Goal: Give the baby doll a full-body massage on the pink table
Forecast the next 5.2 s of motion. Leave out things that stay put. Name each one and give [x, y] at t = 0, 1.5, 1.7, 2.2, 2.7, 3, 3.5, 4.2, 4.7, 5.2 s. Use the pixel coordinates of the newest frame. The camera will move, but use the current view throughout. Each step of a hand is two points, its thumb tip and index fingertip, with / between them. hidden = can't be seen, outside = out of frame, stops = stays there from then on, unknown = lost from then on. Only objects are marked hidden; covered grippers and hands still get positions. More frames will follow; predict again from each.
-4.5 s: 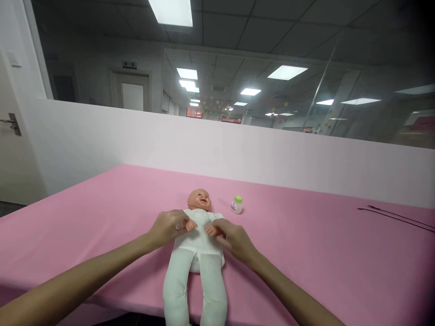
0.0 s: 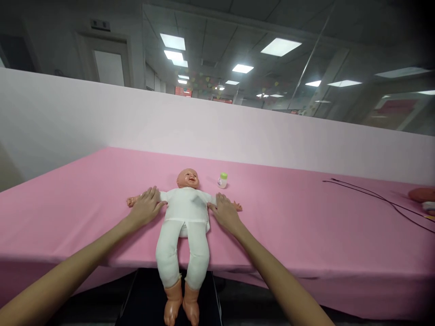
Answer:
right hand: [207, 202]/[211, 196] [222, 199]/[228, 198] [213, 216]/[212, 215] [208, 179]/[212, 183] [204, 182]/[205, 185] [214, 218]/[209, 213] [204, 180]/[207, 183] [214, 206]/[210, 203] unknown

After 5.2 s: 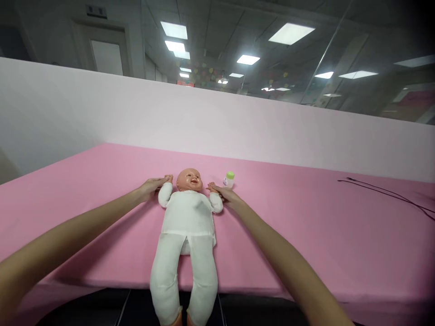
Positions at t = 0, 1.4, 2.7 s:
left hand: [171, 178]/[170, 182] [162, 192]/[164, 189] [140, 188]/[136, 192]
right hand: [211, 185]/[212, 190] [218, 201]/[222, 201] [238, 198]/[245, 207]

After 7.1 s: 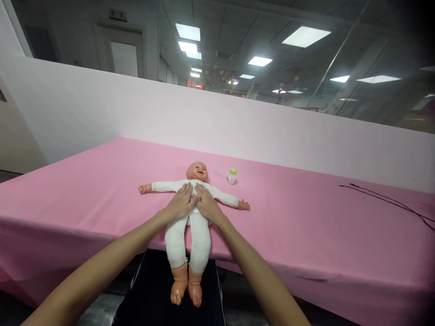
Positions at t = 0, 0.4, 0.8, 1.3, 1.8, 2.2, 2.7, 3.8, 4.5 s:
left hand: [200, 195]/[193, 185] [190, 191]/[185, 183] [196, 201]/[190, 190] [189, 190]/[184, 183] [202, 198]/[196, 188] [193, 197]/[184, 187] [204, 193]/[197, 184] [189, 201]/[181, 189] [189, 200]/[181, 189]
right hand: [193, 196]/[194, 185] [204, 193]/[209, 187] [194, 200]/[197, 190] [205, 192]/[209, 188] [197, 195]/[196, 187] [205, 199]/[211, 193] [201, 193]/[203, 185] [207, 204]/[212, 197] [205, 200]/[212, 193]

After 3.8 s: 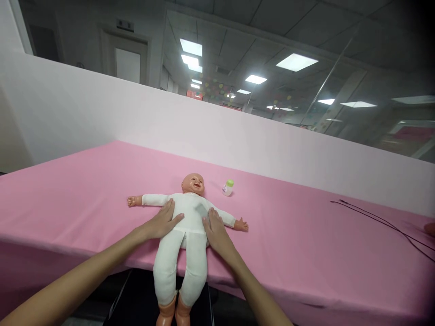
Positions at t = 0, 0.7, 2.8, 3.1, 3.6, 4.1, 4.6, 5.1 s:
left hand: [184, 214]/[176, 199] [184, 212]/[176, 199] [155, 325]/[169, 315] [144, 297]/[149, 285] [161, 219]/[163, 215] [136, 311]/[142, 296] [172, 225]/[174, 219] [148, 298]/[153, 290]
right hand: [203, 217]/[208, 208] [200, 212]/[207, 204] [235, 214]/[237, 220] [238, 203]/[238, 207] [202, 194]/[206, 200] [233, 198]/[237, 207] [205, 196]/[211, 202] [230, 194]/[234, 203]

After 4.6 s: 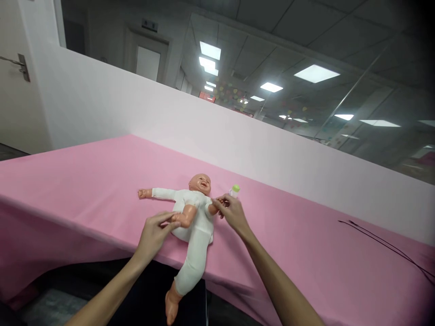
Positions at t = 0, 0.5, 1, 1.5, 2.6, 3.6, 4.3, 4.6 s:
left hand: [181, 220]/[182, 215] [154, 284]/[158, 278] [178, 215]/[179, 210] [142, 285]/[145, 283] [158, 272]/[160, 267] [154, 306]/[157, 293] [159, 296]/[164, 282] [165, 280]/[169, 271]
right hand: [213, 197]/[218, 204] [237, 199]/[240, 208] [217, 195]/[220, 201] [236, 199]/[239, 208] stops

